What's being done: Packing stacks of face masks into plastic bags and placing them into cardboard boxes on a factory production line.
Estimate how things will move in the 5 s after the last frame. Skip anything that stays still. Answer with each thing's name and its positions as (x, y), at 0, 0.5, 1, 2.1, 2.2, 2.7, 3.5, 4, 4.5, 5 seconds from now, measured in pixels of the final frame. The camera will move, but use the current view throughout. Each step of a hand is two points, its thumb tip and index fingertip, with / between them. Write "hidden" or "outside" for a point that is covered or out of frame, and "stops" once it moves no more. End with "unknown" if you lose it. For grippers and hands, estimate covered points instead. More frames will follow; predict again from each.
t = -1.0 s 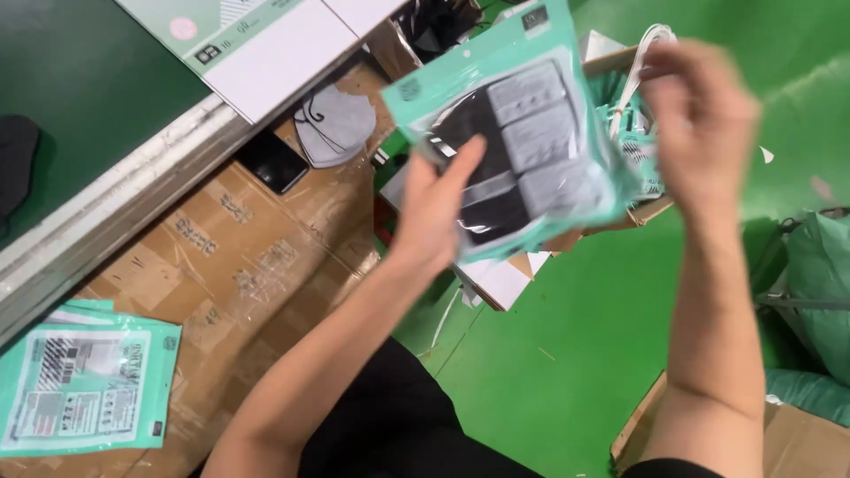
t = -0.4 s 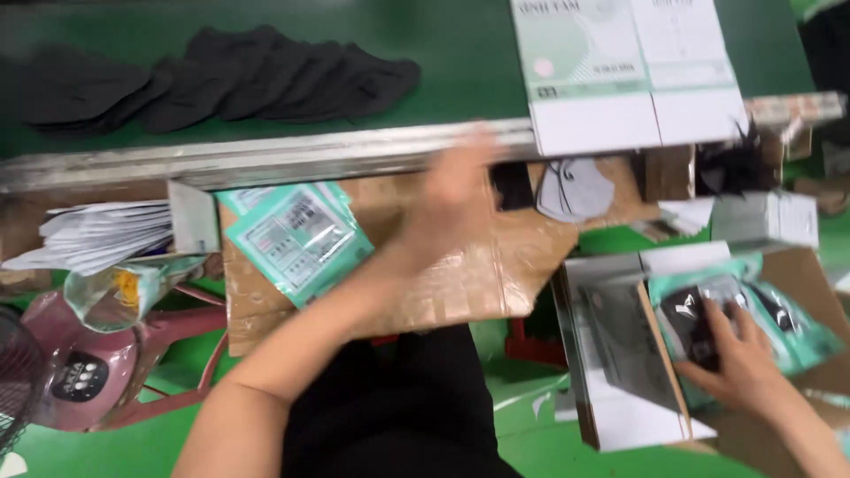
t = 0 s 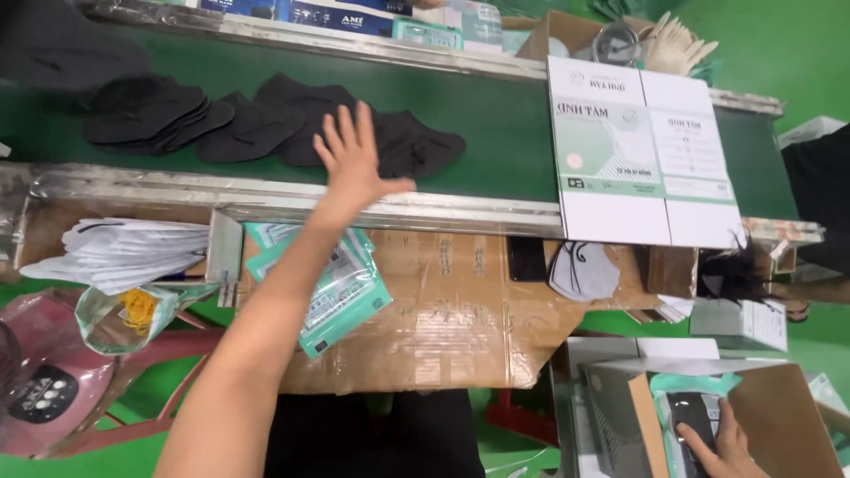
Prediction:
teal bag of black masks: (693, 425) (700, 457) stops
stack of black face masks: (379, 137) (366, 77) (421, 279) (467, 341) (468, 348) (437, 348) (457, 332) (494, 312) (394, 305) (394, 310)
teal printed plastic mask bag: (329, 289) (329, 289) (329, 289) (329, 289) (329, 289) (329, 289) (329, 289) (312, 294) (317, 268) (304, 278)
left hand: (407, 174)/(352, 91) (349, 93)/(354, 62) (378, 324)/(371, 262) (424, 367)/(416, 317) (423, 376)/(419, 330) (397, 366)/(387, 338) (440, 372)/(406, 291) (371, 338)/(364, 322) (333, 322)/(335, 306) (317, 323)/(317, 320)
right hand: (691, 443)/(688, 412) (544, 296)/(558, 261) (417, 298)/(428, 251) (441, 362)/(460, 307) (437, 372)/(452, 309) (451, 323)/(448, 310) (435, 359)/(472, 293) (487, 316)/(497, 295) (376, 307)/(372, 300) (372, 310)/(374, 303)

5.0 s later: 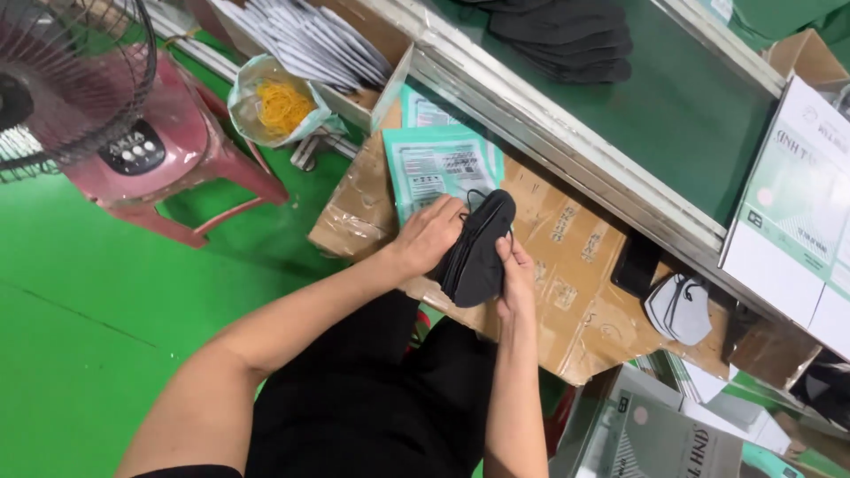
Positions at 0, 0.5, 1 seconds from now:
stack of black face masks: (478, 248) (491, 267) (549, 225)
teal printed plastic mask bag: (438, 173) (509, 191) (568, 232)
left hand: (455, 224)/(454, 222) (478, 248)/(477, 223) (520, 293)/(522, 288)
right hand: (497, 242)/(497, 235) (510, 254)/(524, 245) (542, 288)/(537, 284)

